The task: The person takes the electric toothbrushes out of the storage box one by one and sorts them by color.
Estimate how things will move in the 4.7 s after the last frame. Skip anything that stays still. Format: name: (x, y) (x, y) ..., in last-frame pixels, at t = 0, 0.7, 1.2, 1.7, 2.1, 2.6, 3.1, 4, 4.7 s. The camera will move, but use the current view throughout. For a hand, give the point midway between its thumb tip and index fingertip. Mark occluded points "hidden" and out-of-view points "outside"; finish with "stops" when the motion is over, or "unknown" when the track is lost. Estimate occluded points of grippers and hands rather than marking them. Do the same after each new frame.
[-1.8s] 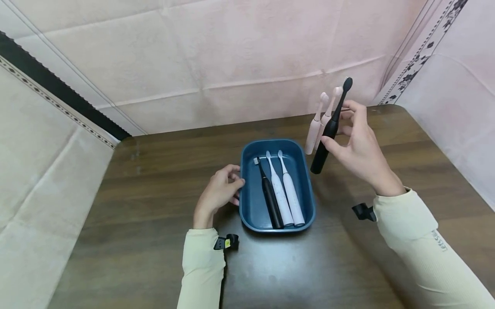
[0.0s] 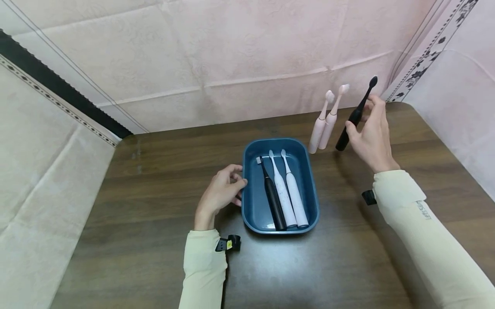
right hand: (356, 108) (356, 113) (355, 115) (353, 117) (351, 120) (359, 126) (358, 131) (273, 118) (254, 165)

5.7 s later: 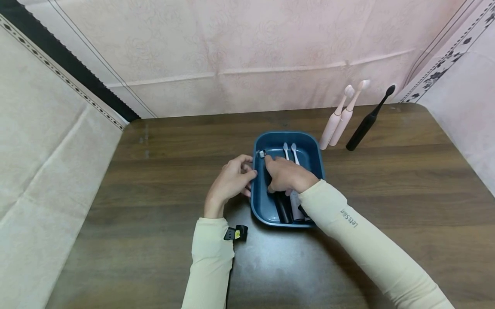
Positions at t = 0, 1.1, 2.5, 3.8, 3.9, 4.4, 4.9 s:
black electric toothbrush with metallic ring: (273, 184) (277, 167) (281, 134) (375, 117) (376, 118) (378, 119) (387, 117)
right hand: (264, 172) (268, 153) (277, 125) (378, 107) (379, 107) (382, 109) (393, 106)

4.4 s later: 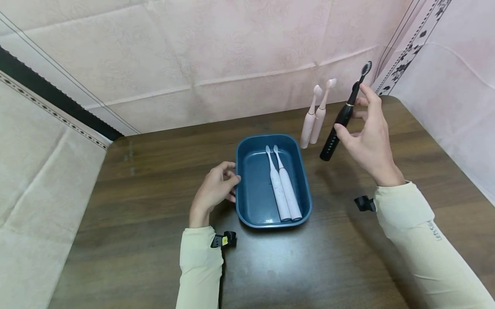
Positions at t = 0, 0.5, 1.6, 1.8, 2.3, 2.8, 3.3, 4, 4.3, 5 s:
black electric toothbrush with metallic ring: (345, 114) (354, 112) (362, 108) (361, 107) (359, 108) (355, 113) (354, 114) (354, 118) stops
right hand: (347, 105) (357, 102) (364, 98) (364, 96) (363, 98) (359, 102) (356, 106) (355, 109) (355, 110) (356, 117)

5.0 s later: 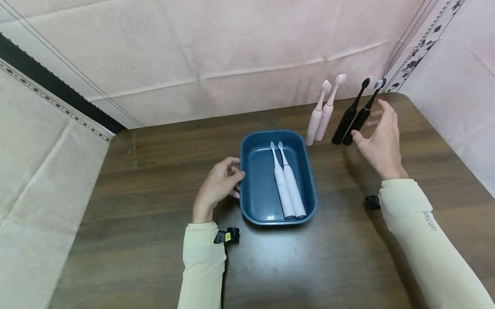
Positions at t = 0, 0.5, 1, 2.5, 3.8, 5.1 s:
right hand: (365, 115) (363, 124) (356, 125) (265, 143) (266, 166) (262, 163)

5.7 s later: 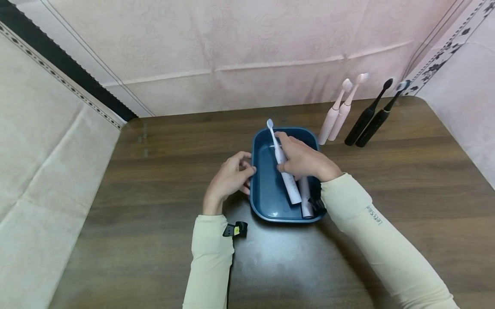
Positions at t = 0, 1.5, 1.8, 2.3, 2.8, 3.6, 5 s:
white electric toothbrush: (282, 161) (296, 126) (311, 119) (342, 112) (370, 110) (355, 127) (352, 135)
right hand: (273, 150) (289, 122) (305, 117) (334, 109) (360, 106) (350, 124) (347, 134)

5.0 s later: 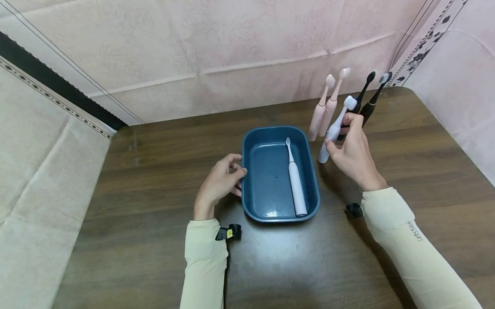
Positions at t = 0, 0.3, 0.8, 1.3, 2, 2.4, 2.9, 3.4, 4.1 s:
right hand: (334, 129) (332, 132) (331, 134) (334, 135) (342, 142) (336, 142) (310, 139) (291, 129) (273, 139)

